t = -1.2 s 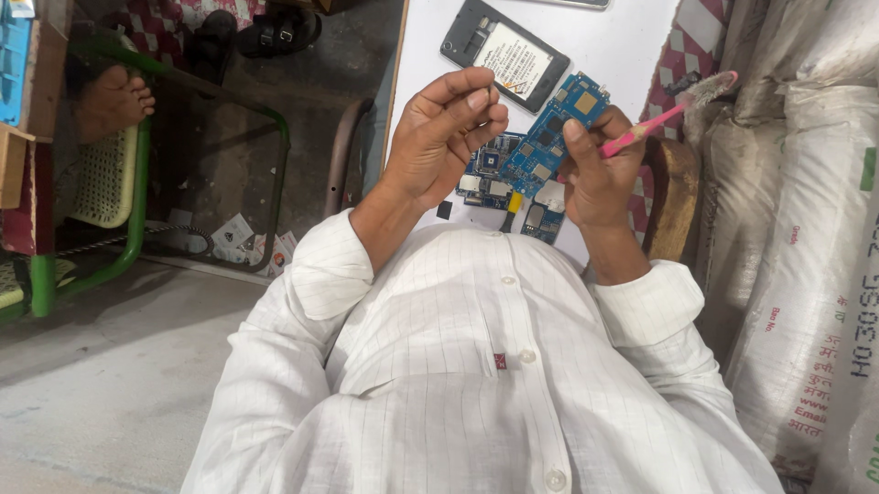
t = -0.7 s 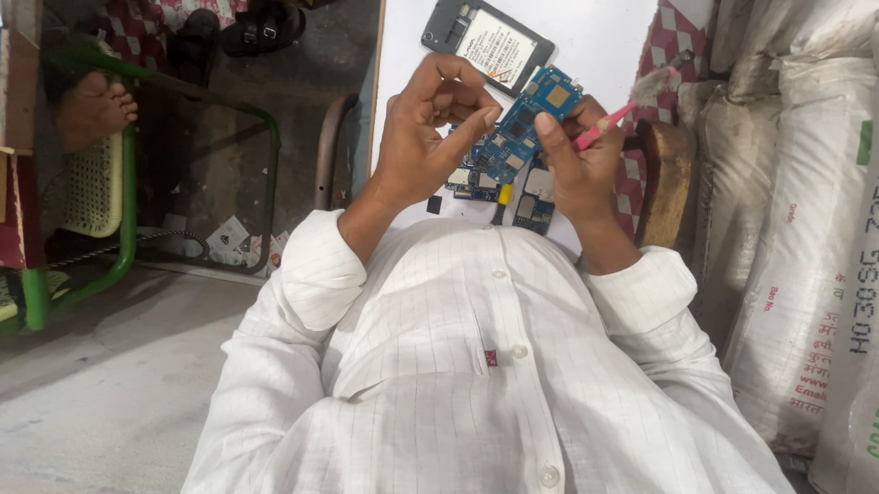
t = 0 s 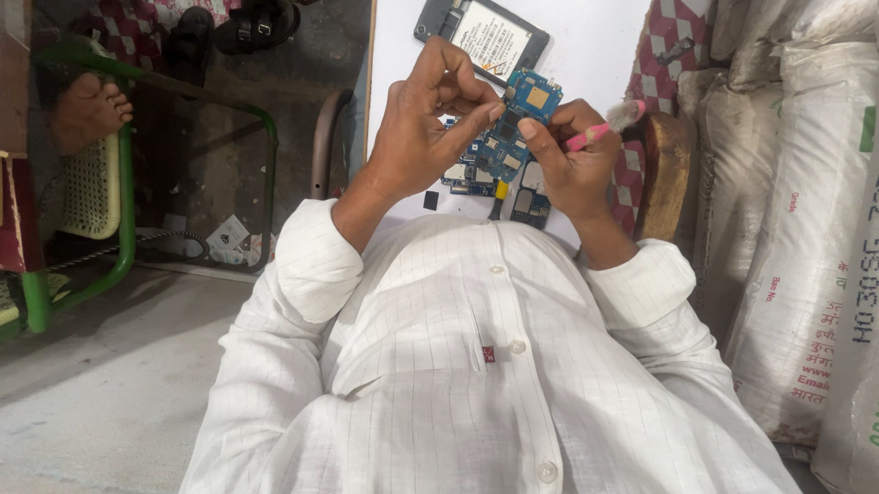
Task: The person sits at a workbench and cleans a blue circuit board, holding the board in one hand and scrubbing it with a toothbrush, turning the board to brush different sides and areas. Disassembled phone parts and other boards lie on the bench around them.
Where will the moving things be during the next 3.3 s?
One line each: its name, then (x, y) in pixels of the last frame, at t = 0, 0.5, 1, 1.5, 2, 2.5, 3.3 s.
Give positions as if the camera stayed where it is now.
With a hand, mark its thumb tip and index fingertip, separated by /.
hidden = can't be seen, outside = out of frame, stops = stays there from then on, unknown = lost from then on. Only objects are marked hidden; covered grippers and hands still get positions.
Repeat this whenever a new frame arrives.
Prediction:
pink toothbrush: (597, 132) (587, 143) (578, 151) (579, 145) (585, 143) (578, 154) (605, 121)
left hand: (497, 103)/(469, 85) (492, 106)/(463, 90) (487, 104)/(459, 94) (488, 102)/(461, 89) (491, 101)/(461, 90) (493, 106)/(465, 95) (500, 120)/(497, 103)

